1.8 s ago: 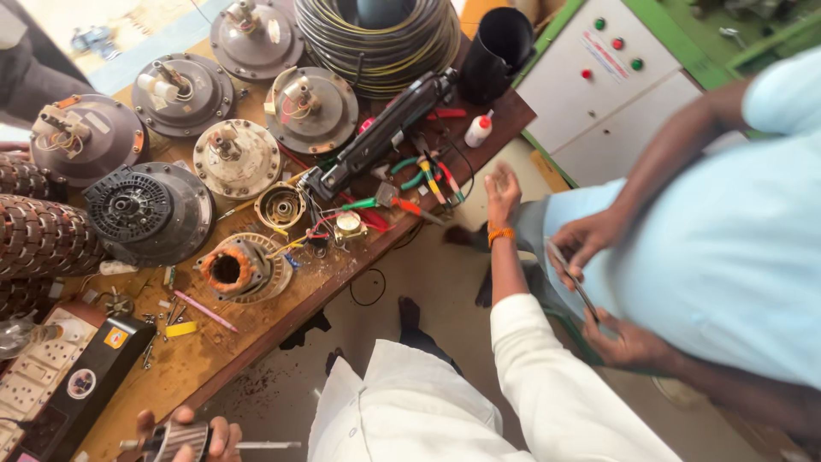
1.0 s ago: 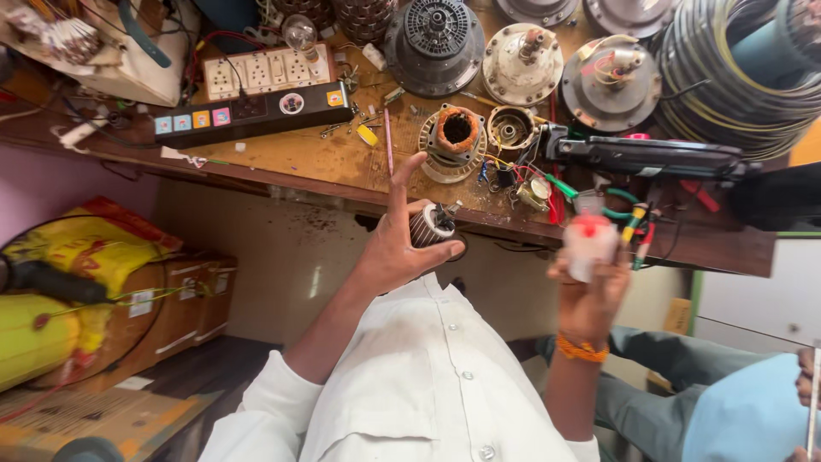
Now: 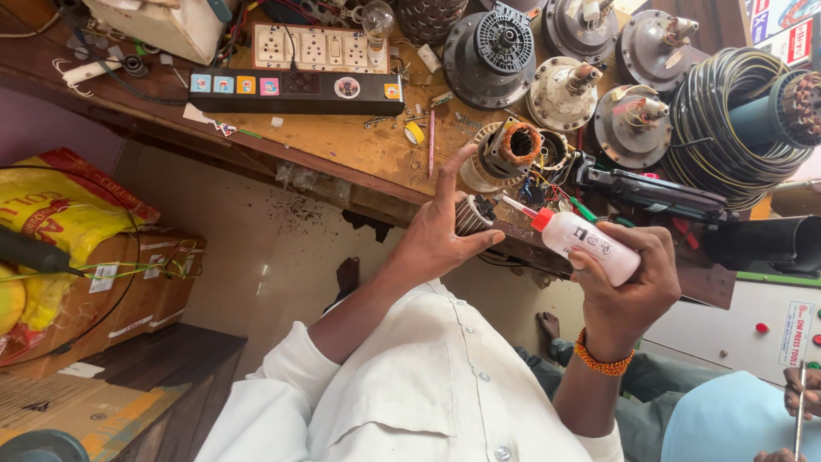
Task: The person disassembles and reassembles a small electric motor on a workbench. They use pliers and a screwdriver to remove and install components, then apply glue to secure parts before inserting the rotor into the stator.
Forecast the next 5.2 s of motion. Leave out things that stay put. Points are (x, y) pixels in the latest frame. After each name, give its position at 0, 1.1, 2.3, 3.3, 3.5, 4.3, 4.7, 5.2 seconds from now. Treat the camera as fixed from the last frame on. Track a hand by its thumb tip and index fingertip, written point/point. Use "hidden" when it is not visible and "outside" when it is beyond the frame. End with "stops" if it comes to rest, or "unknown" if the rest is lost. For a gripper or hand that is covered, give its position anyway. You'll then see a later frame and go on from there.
metal rotor with shaft: (472, 216) (471, 222) (476, 222) (521, 243) (516, 236) (513, 140) (480, 124) (484, 123)
white squeeze bottle with red cap: (589, 246) (587, 249) (657, 298) (672, 275) stops
left hand: (501, 237)/(467, 145) (500, 243)/(468, 153) (490, 249)/(480, 171) (540, 267)/(487, 178) (539, 251)/(489, 181) (404, 181)/(417, 166) (387, 143)/(396, 137) (391, 137)/(399, 133)
right hand: (565, 246)/(602, 231) (564, 248)/(606, 230) (656, 313)/(656, 290) (585, 293)/(585, 288) (543, 317)/(544, 282) (582, 146)/(572, 153) (526, 114)/(529, 125) (510, 114)/(516, 121)

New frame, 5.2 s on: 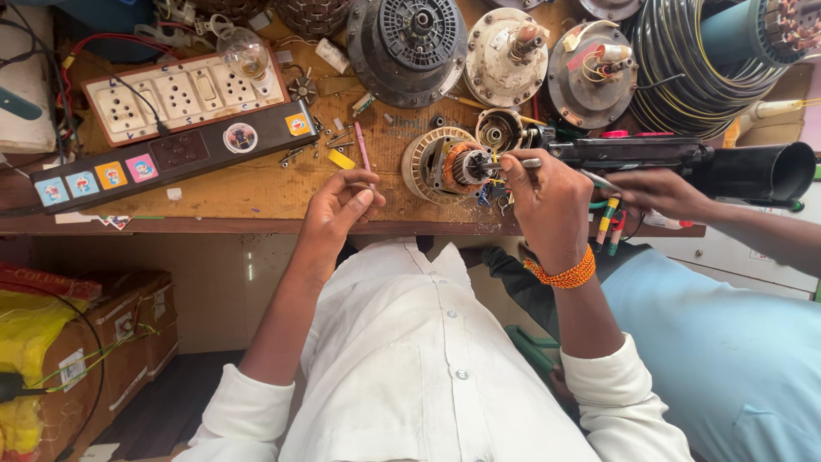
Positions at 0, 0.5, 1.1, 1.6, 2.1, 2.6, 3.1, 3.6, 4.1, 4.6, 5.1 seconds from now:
metal rotor with shaft: (473, 167) (474, 168) (476, 169) (481, 176) (483, 173) (482, 170) (542, 194) (493, 280) (342, 247) (364, 243) (369, 246)
small stator with copper windings: (455, 167) (455, 167) (455, 167) (455, 167) (455, 167) (455, 167) (455, 167) (455, 167) (455, 167) (455, 167) (473, 173)
left hand: (368, 194)/(374, 181) (449, 206)/(447, 131) (463, 206)/(468, 115) (462, 206)/(472, 113) (463, 207)/(477, 113) (462, 204)/(477, 113) (467, 212)/(478, 121) (506, 303)/(506, 241) (353, 244)/(346, 223) (372, 235)/(365, 220) (369, 238)/(370, 221)
right hand: (503, 156)/(509, 157) (509, 157)/(517, 157) (509, 160)/(515, 159) (508, 165)/(517, 162) (503, 168)/(512, 163) (503, 163)/(512, 159) (618, 179)/(612, 173) (587, 234)/(557, 235) (594, 168)/(568, 173) (467, 223)/(480, 135) (458, 203)/(474, 134)

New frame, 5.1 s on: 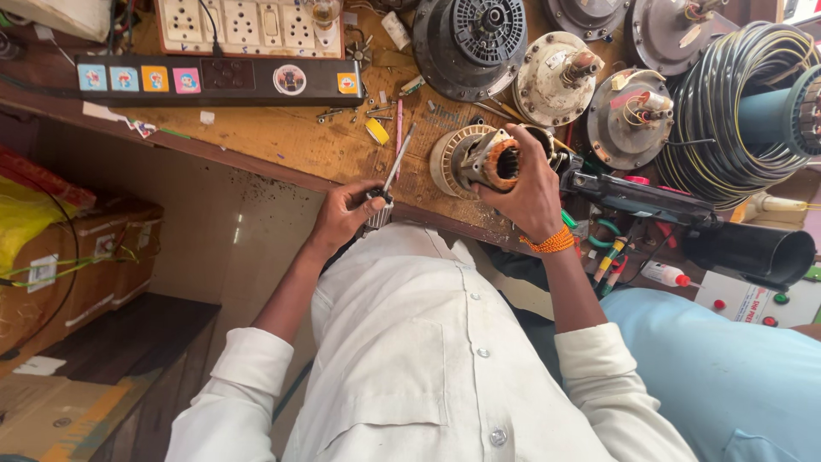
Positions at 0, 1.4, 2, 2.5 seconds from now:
metal rotor with shaft: (378, 209) (370, 169) stops
small stator with copper windings: (498, 162) (518, 161) (508, 160) (539, 155)
round vented motor housing: (458, 160) (458, 160) (458, 160) (486, 162)
left hand: (381, 202)/(384, 187) (431, 187)/(427, 148) (489, 205)/(506, 119) (485, 202)/(499, 124)
right hand: (475, 188)/(510, 123) (491, 178)/(544, 126) (485, 184)/(537, 122) (539, 167)/(582, 114)

